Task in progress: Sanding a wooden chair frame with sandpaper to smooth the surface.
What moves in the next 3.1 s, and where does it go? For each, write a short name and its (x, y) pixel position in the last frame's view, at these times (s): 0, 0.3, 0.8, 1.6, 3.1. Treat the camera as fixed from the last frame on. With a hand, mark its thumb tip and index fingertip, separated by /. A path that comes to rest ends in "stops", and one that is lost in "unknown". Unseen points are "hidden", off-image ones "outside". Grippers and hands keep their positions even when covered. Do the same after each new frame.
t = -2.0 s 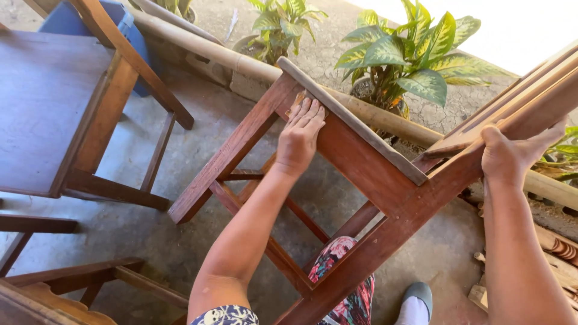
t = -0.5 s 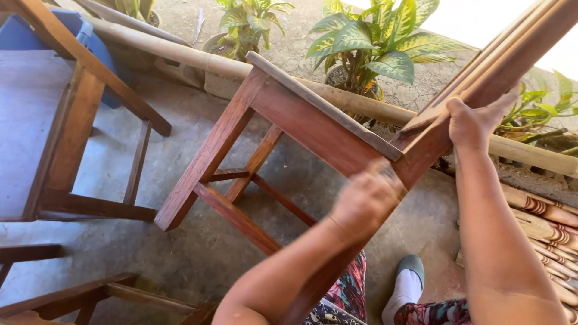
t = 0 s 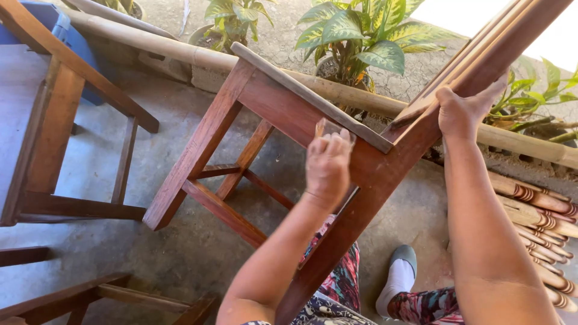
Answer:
reddish-brown wooden chair: (305, 125) (306, 123) (324, 137) (324, 137) (317, 130)
folded piece of sandpaper: (331, 133) (329, 129) (269, 99) (255, 89) (225, 78)
left hand: (350, 152)/(353, 137) (350, 157)/(353, 135) (286, 113)/(291, 107) (274, 103)/(279, 89) (235, 94)/(232, 75)

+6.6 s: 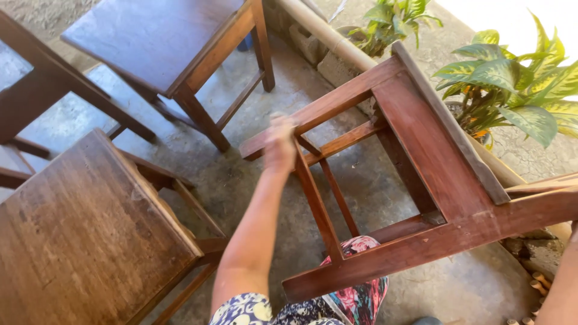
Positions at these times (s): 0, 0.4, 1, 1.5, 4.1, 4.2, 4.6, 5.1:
reddish-brown wooden chair: hidden (430, 146) (421, 155) (416, 159) hidden (426, 146) (428, 141) (428, 146)
folded piece of sandpaper: (283, 124) (323, 103) (302, 114) (343, 92) (318, 100) (380, 67) (286, 114) (402, 96)
left hand: (293, 128)/(297, 117) (334, 115)/(333, 93) (314, 120)/(319, 113) (350, 108)/(354, 89) (327, 109)/(330, 88) (380, 79)/(387, 56) (296, 108)/(298, 114) (398, 105)/(418, 92)

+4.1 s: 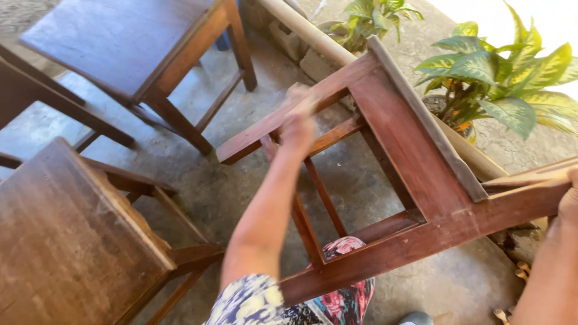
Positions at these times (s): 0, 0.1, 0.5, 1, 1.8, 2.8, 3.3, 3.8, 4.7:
folded piece of sandpaper: (303, 97) (364, 60) (268, 113) (388, 91) (378, 85) (242, 134) (245, 133) (413, 119) (494, 252)
left hand: (312, 106)/(314, 84) (366, 73)/(372, 49) (278, 106)/(281, 112) (384, 101)/(404, 87) (376, 97)/(391, 88) (244, 132)/(250, 126) (253, 141)/(261, 127) (412, 136)/(431, 117) (468, 270)/(493, 252)

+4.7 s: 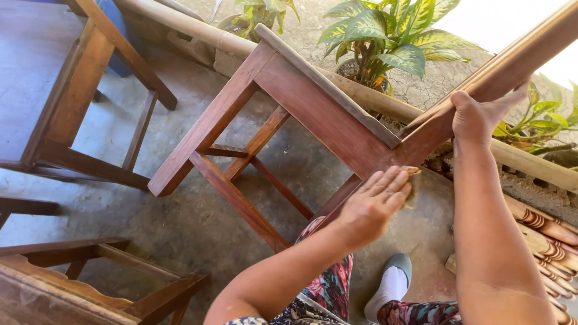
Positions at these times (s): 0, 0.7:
folded piece of sandpaper: (406, 183) (308, 259)
left hand: (393, 207)/(405, 184) (319, 272)/(317, 244)

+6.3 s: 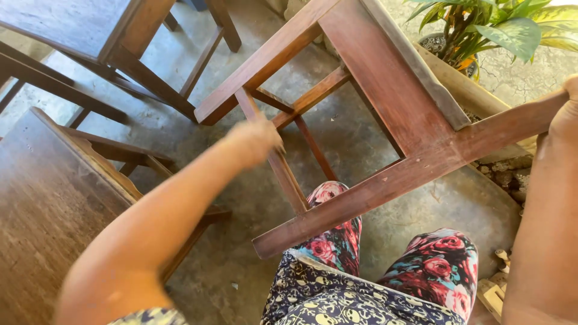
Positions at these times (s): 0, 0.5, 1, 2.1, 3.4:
reddish-brown wooden chair: hidden hidden (395, 83) (375, 83) (380, 85)
folded piece of sandpaper: (274, 140) (314, 208) (325, 172) (338, 187) (341, 195)
left hand: (266, 139)/(276, 133) (304, 203)/(305, 210) (319, 174)/(333, 173) (338, 194)/(345, 189) (338, 202)/(342, 194)

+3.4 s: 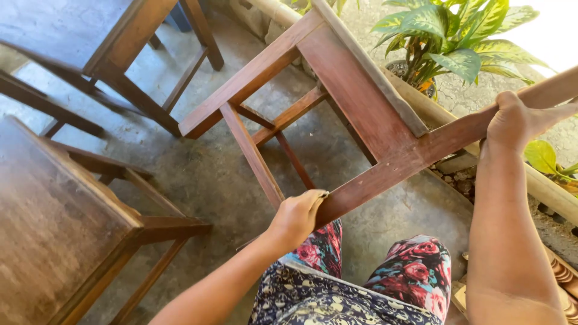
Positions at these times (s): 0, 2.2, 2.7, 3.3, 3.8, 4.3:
reddish-brown wooden chair: (357, 93) hidden hidden (350, 69) (362, 80) (363, 85)
folded piece of sandpaper: (322, 195) (302, 211) (271, 227) (337, 155) (363, 116) (321, 63)
left hand: (320, 203)/(323, 194) (303, 224)/(311, 211) (282, 249)/(281, 229) (337, 157)/(332, 145) (374, 123)/(354, 110) (330, 64)/(322, 54)

